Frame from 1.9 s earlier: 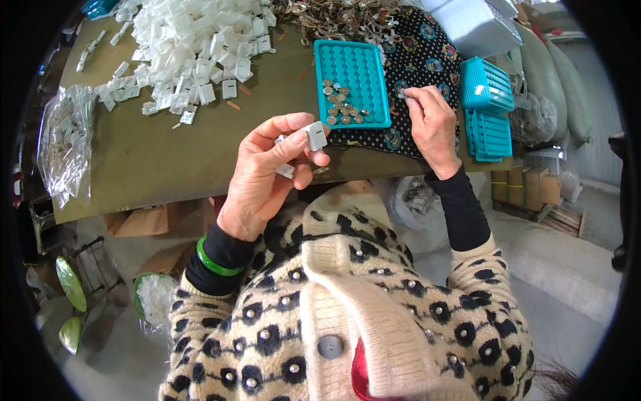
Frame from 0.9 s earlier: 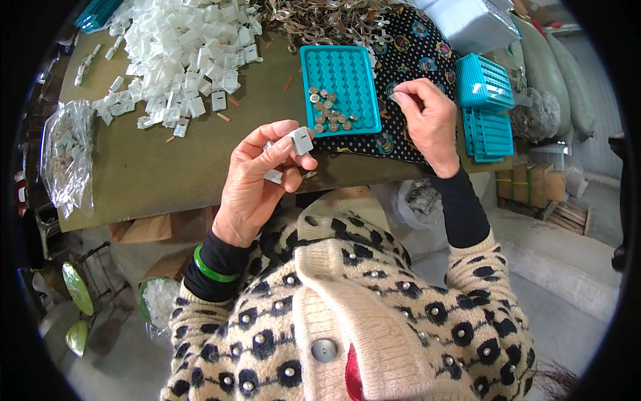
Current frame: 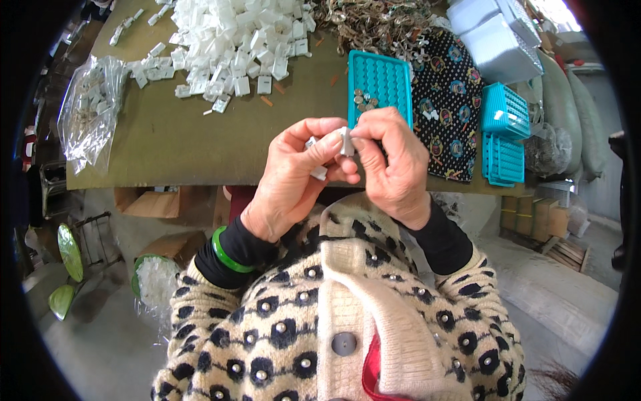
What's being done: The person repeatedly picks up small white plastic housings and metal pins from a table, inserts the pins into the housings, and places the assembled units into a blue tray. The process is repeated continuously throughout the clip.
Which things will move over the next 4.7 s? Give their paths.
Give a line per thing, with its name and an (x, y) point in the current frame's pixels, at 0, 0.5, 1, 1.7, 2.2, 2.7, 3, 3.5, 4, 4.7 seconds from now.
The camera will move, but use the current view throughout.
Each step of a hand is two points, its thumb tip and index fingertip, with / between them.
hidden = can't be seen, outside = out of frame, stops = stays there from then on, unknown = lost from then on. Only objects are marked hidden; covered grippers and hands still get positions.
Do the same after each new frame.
white plastic housing: (345, 141) (325, 147) (102, 89) hidden hidden hidden hidden hidden hidden hidden
white plastic housing: (319, 171) (302, 173) hidden hidden hidden hidden hidden hidden hidden hidden
small wired LED module: hidden hidden hidden hidden hidden outside outside outside outside (359, 43)
left hand: (331, 133)/(343, 123) (319, 140)/(321, 135) (121, 62)/(110, 61) (105, 64)/(100, 76) (256, 101)/(251, 102) (269, 108)/(262, 109) (276, 115)/(269, 114) (288, 119)/(281, 118) (319, 86)/(315, 89) (333, 39)/(332, 23)
right hand: (358, 135)/(362, 132) (345, 150)/(341, 143) (362, 143)/(364, 138) (374, 108)/(378, 108) (323, 18)/(340, 9) outside outside outside outside (394, 34)/(396, 39)

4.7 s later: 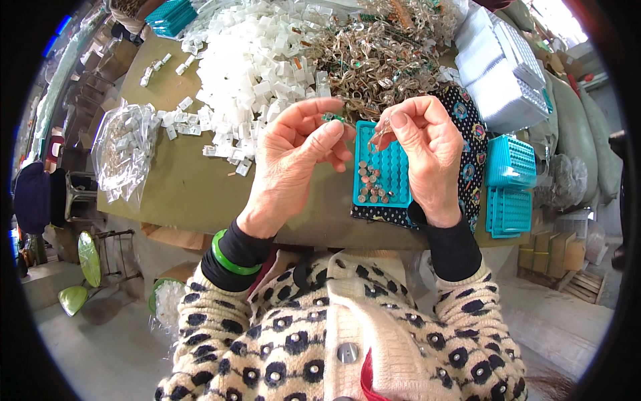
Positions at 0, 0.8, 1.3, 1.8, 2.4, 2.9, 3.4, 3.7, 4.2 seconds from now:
small wired LED module: (359, 124) (344, 173) (354, 185) (351, 208) (314, 202) (308, 188) (334, 132) (340, 143) (355, 155)
white plastic housing: hidden hidden hidden (217, 147) (217, 147) (218, 151) (300, 153) (333, 184) (323, 163)
left hand: (335, 124)/(337, 101) (331, 167)/(342, 164) (339, 184)/(336, 189) (338, 206)/(342, 212) (226, 155)/(217, 144) (212, 150)/(207, 151) (290, 172)/(278, 145) (334, 192)/(334, 167) (315, 177)/(325, 159)
right hand: (390, 114)/(392, 117) (356, 185)/(366, 184) (367, 191)/(369, 191) (361, 208)/(368, 207) (318, 206)/(316, 199) (315, 191)/(311, 187) (337, 140)/(335, 134) (344, 151)/(347, 143) (361, 165)/(361, 156)

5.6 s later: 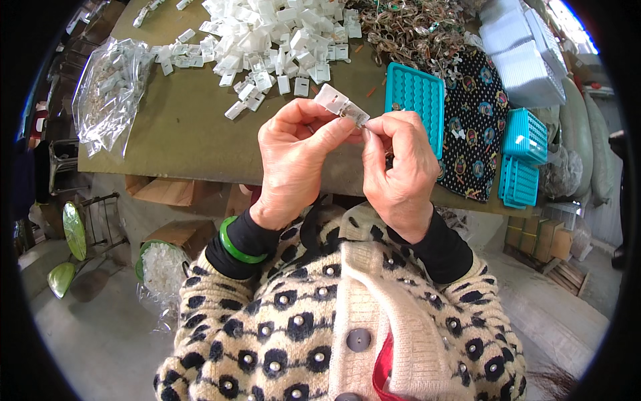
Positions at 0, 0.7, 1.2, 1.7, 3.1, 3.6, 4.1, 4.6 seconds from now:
white plastic housing: (342, 106) (338, 103) (345, 109) (322, 98) (355, 120) (361, 110) (366, 118) (360, 118)
button cell battery: hidden hidden hidden hidden (399, 112) (401, 109) (367, 128) (358, 130)
left hand: (347, 123)/(338, 114) (332, 110)/(337, 106) (343, 115)/(336, 96) (327, 110)/(318, 89) (356, 136)/(360, 116) (362, 134)/(361, 108) (366, 145)/(366, 121) (362, 140)/(362, 121)
right hand: (368, 135)/(374, 127) (358, 129)/(368, 126) (359, 121)/(368, 123) (350, 127)/(352, 132) (403, 125)/(397, 109) (404, 116)/(402, 107) (373, 133)/(373, 122) (372, 140)/(373, 129)

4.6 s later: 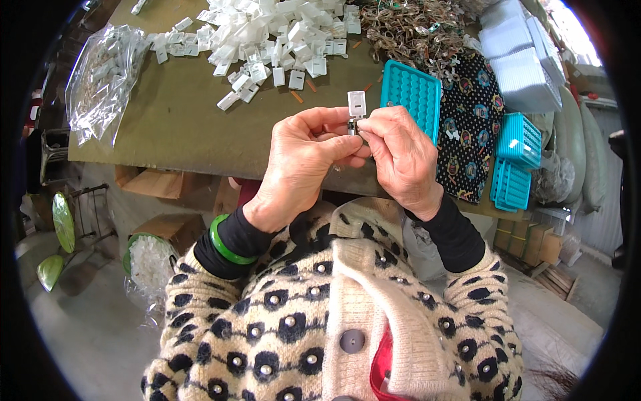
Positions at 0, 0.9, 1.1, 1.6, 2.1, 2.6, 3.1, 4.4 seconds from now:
white plastic housing: (356, 113) (353, 117) (360, 108) (365, 105) (364, 105) (364, 117) (373, 118) (357, 117)
button cell battery: hidden hidden hidden (388, 117) (375, 116) (365, 131) hidden hidden
left hand: (357, 136)/(357, 116) (350, 125)/(350, 118) (356, 112)/(361, 111) (357, 114)/(365, 106) (351, 121)/(359, 106) (350, 130)/(356, 115) (362, 142)/(369, 124) (337, 124)/(352, 112)
right hand: (367, 136)/(369, 125) (389, 112)/(389, 101) (388, 111)/(392, 103) (395, 111)/(396, 103) (378, 119)/(386, 111) (371, 132)/(377, 127) (375, 124)/(377, 100) (370, 108)/(368, 96)

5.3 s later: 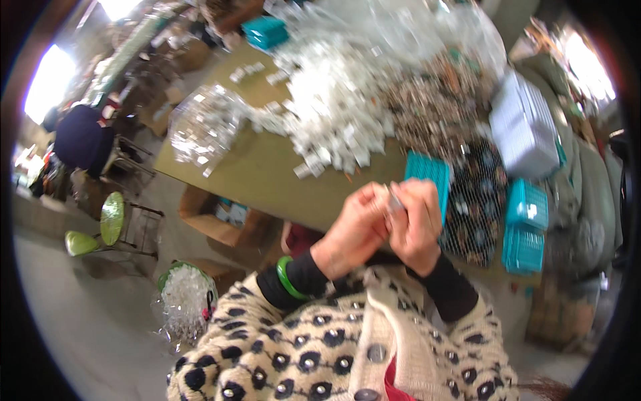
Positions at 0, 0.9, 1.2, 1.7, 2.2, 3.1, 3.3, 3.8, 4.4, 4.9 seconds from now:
white plastic housing: (393, 200) (375, 198) (380, 199) (393, 198) (399, 207) (386, 212) (383, 211) (385, 212) (390, 200) (390, 202)
small plastic tab: hidden (459, 203) (459, 206) (462, 201) (411, 199) (389, 205) (390, 205) (392, 205) hidden hidden
small wired LED module: hidden hidden hidden hidden hidden hidden hidden hidden (456, 158) (455, 139)
left hand: (385, 195)/(385, 201) (367, 195)/(372, 185) (374, 199)/(377, 188) (387, 196)/(392, 187) (391, 201)/(401, 195) (382, 205)/(387, 204) (380, 206)/(384, 203) (382, 209)/(384, 206) (380, 188)/(390, 189) (387, 190)/(393, 190)
right hand: (392, 199)/(396, 186) (396, 235)/(404, 212) (463, 212)/(464, 206) (462, 205)/(464, 204) (416, 204)/(416, 200) (399, 216)/(396, 210) (396, 214)/(395, 208) (399, 218)/(399, 211) (444, 154)/(456, 157) (460, 133)/(456, 139)

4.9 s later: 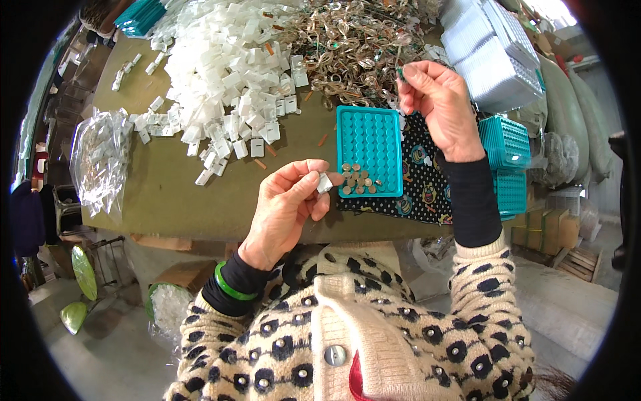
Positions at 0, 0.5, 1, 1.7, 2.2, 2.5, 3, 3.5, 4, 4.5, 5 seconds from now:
white plastic housing: (324, 182) (313, 195) (299, 197) (280, 200) (299, 218) (304, 224) (251, 221) hidden hidden hidden (283, 185)
small wired LED module: (401, 74) (338, 151) (311, 183) (314, 186) (319, 184) (321, 194) (299, 219) (286, 205) (294, 201) (315, 196) (321, 178)
white plastic housing: (206, 174) (206, 174) (206, 174) (206, 174) (206, 174) (206, 174) (206, 174) (202, 170) (273, 182) (293, 170) (300, 165)
left hand: (315, 169)/(324, 164) (305, 172)/(324, 168) (303, 186)/(310, 177) (304, 188)/(309, 180) (305, 184)/(311, 189) (299, 190)/(309, 201) (272, 209)/(271, 208) (199, 171)/(200, 167) (249, 190)/(266, 149) (292, 178)/(298, 152) (300, 186)/(303, 155)
right hand: (408, 65)/(403, 73) (343, 154)/(337, 148) (364, 178)/(353, 145) (325, 194)/(320, 190) (334, 188)/(329, 184) (333, 197)/(334, 196) (308, 218)/(301, 212) (296, 210)/(293, 205) (302, 203)/(301, 200) (322, 199)/(320, 194) (327, 187)/(329, 178)

